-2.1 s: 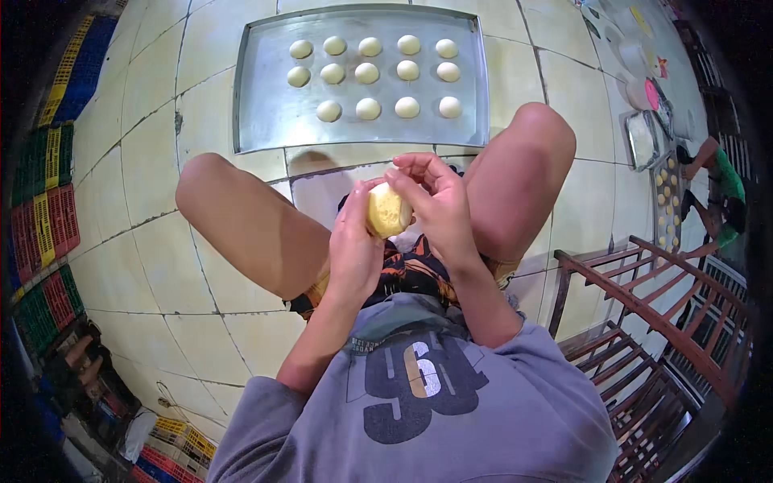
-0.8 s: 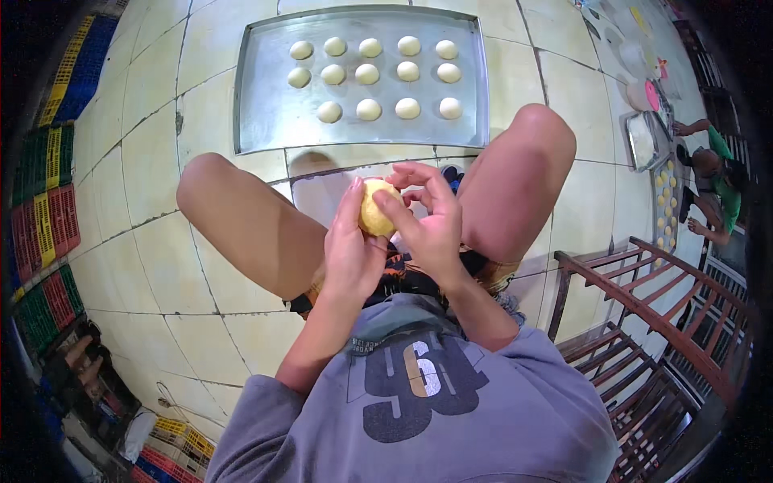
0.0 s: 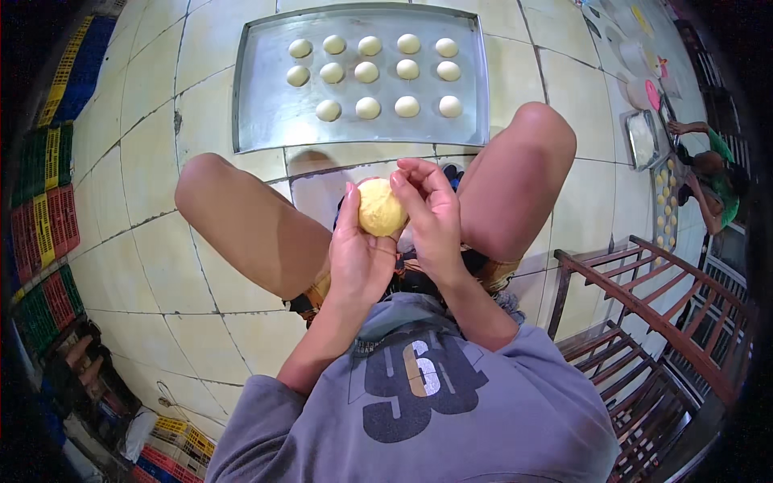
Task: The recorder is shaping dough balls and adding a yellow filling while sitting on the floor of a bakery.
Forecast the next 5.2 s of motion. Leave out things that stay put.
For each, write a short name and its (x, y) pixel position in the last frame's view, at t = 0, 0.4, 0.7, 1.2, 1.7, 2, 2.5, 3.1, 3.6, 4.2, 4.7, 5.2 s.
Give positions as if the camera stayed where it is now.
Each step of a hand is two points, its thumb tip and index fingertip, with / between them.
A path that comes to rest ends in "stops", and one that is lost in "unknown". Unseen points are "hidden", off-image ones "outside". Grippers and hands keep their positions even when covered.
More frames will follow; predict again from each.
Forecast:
yellow-coated dough ball: (380, 206) (372, 202) (376, 206) (376, 203) (373, 206) (376, 206) (393, 221) (398, 229) (392, 229) (359, 192) (356, 186) (337, 181)
left hand: (345, 190)/(379, 183) (338, 191)/(375, 179) (340, 193)/(375, 179) (338, 195)/(372, 179) (335, 193)/(372, 178) (331, 190)/(371, 176) (348, 182)/(407, 191) (342, 183)/(413, 200) (358, 185)/(406, 199) (328, 181)/(362, 160) (319, 184)/(351, 159) (318, 178)/(348, 151)
right hand: (394, 187)/(400, 166) (391, 192)/(397, 169) (400, 189)/(401, 164) (382, 201)/(391, 167) (399, 190)/(392, 165) (415, 201)/(406, 167) (486, 210)/(401, 186) (464, 218)/(390, 196) (477, 193)/(391, 191) (397, 240)/(399, 168) (387, 267)/(368, 208) (381, 217)/(383, 165)

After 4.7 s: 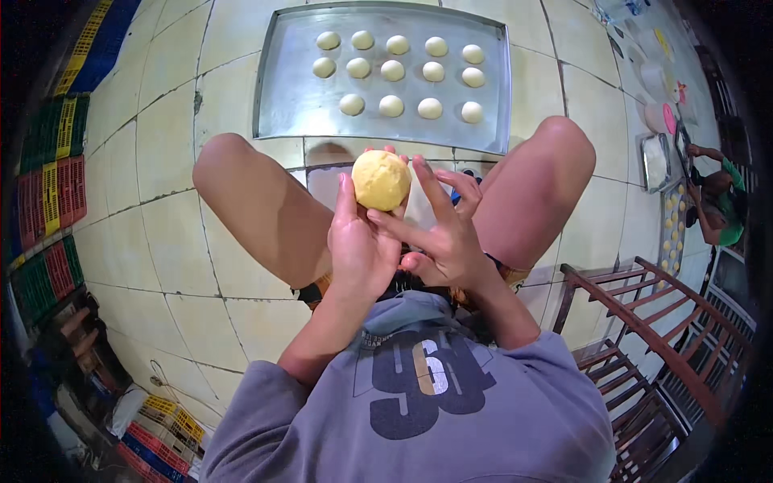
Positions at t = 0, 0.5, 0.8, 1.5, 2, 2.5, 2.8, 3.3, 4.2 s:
yellow-coated dough ball: (380, 181) (362, 175) (375, 174) (308, 126) (287, 123) stops
left hand: (341, 176)/(374, 154) (340, 170)/(372, 146) (358, 173)/(367, 153) (141, 424)/(110, 352) (126, 381)/(105, 324) (182, 198)/(223, 153) (125, 141)/(159, 115) (215, 119)/(249, 112) (409, 87)/(422, 94)
right hand: (404, 264)/(389, 204) (403, 214)/(409, 163) (377, 201)/(378, 151) (317, 141)/(324, 120) (339, 111)/(346, 81) (602, 212)/(602, 210) (530, 189)/(534, 184) (526, 196)/(528, 191) (525, 193)/(521, 189)

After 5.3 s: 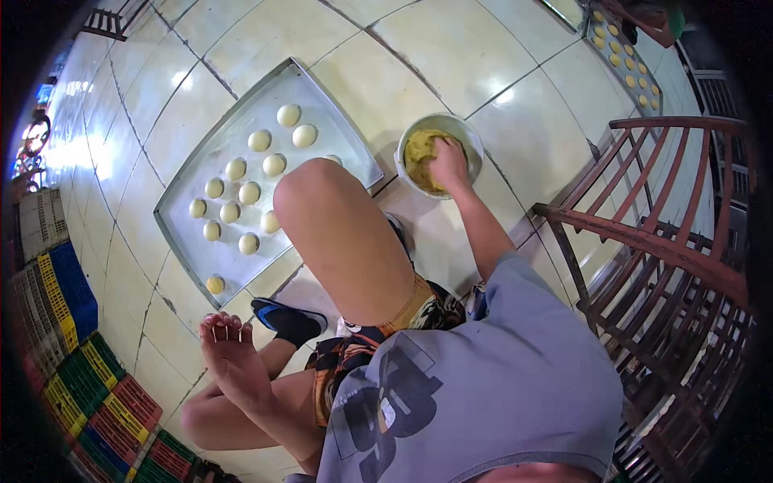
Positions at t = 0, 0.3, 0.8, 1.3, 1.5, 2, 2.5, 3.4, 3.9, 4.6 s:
small lump of yellow filling: hidden hidden hidden hidden hidden hidden (447, 175) (383, 238) (511, 137) (449, 167)
left hand: (205, 330)/(215, 318) (207, 337)/(217, 326) (211, 329)/(220, 319) (215, 328)/(226, 319) (213, 325)/(224, 315) (212, 326)/(223, 316) (213, 323)/(223, 313) (231, 285)/(265, 239) (227, 307)/(245, 285) (238, 331)/(251, 315)
right hand: (432, 149)/(434, 141) (435, 146)/(435, 137) (445, 199)/(443, 199) (434, 172)/(438, 162) (432, 197)/(427, 188) (452, 172)/(450, 167) (451, 178)/(447, 169) (400, 242)/(376, 204) (502, 148)/(516, 131) (457, 172)/(448, 161)

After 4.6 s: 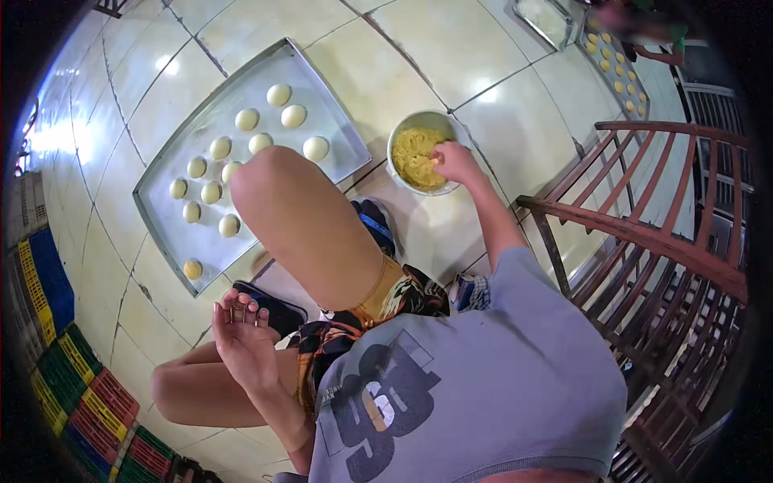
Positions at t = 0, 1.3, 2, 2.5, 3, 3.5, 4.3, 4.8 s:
small lump of yellow filling: (436, 158) (439, 146) (459, 153) (294, 287) (257, 309) (267, 300) (283, 285) (319, 252)
left hand: (216, 309)/(230, 292) (221, 298)/(237, 287) (229, 291)/(247, 280) (232, 256)/(266, 201) (203, 284)/(206, 226) (231, 276)/(229, 223) (215, 287)/(214, 232) (226, 294)/(237, 245)
right hand: (443, 164)/(435, 152) (437, 150)/(439, 141) (468, 153)/(462, 146) (318, 282)/(285, 264) (296, 341)/(249, 315) (295, 314)/(254, 283) (301, 287)/(276, 241) (311, 248)/(301, 236)

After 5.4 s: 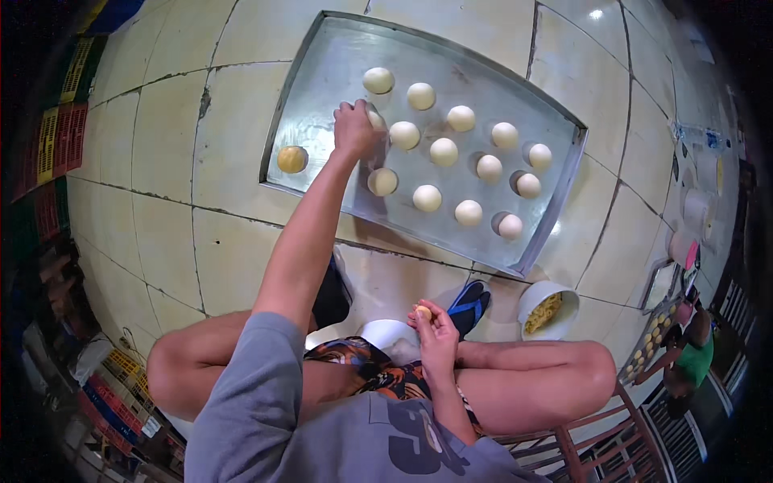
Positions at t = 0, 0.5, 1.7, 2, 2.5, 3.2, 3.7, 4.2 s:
pale dough ball: (372, 123) (412, 212) (428, 276) (419, 317) (407, 344) (405, 341) (406, 320) (405, 316)
small lump of yellow filling: (423, 313) (440, 274) (421, 285) (413, 323) (406, 345) (402, 341) (401, 328) (401, 319)
left hand: (377, 126)/(363, 104) (399, 186)/(418, 186) (421, 279)/(436, 241) (429, 339)/(440, 289) (402, 365)/(431, 320) (404, 365)/(428, 317) (390, 269)/(428, 284) (393, 271)/(421, 281)
right hand: (420, 314)/(422, 301) (433, 278)/(445, 258) (458, 313)/(480, 283) (444, 332)/(467, 288) (415, 320)/(424, 277) (413, 313)/(411, 274) (411, 312)/(420, 280) (421, 305)/(430, 274)

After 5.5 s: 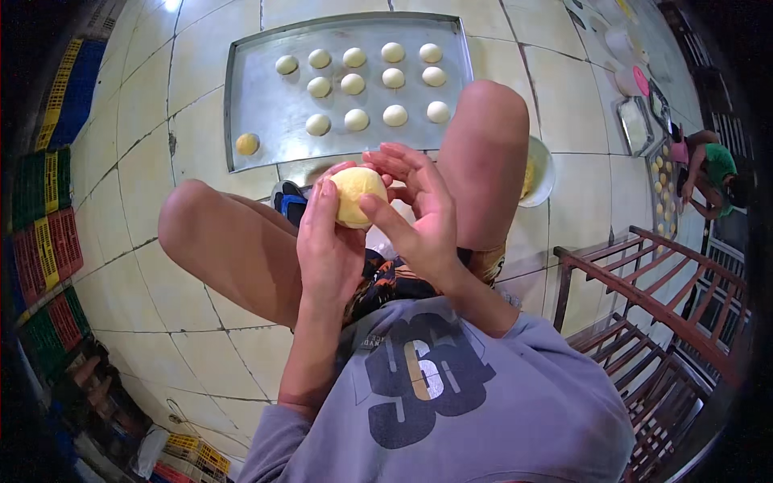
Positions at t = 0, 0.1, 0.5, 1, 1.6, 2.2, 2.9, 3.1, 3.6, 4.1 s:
pale dough ball: (358, 197) (358, 202) (348, 195) (366, 184) (373, 215) (375, 213) (363, 203) (363, 206) (368, 202) (370, 208)
left hand: (328, 183)/(357, 166) (321, 187)/(351, 167) (314, 189)/(343, 164) (322, 183)/(345, 164) (348, 180)/(376, 185) (345, 183)/(370, 179) (328, 188)/(353, 177) (326, 189)/(351, 175) (341, 185)/(364, 173) (346, 189)/(365, 178)
right hand: (380, 184)/(384, 150) (379, 177)/(383, 146) (369, 185)/(369, 157) (414, 170)/(406, 143) (369, 205)/(372, 170) (376, 188)/(378, 163) (377, 193)/(384, 161) (388, 181)/(391, 157) (378, 198)/(382, 165) (374, 199)/(377, 164)

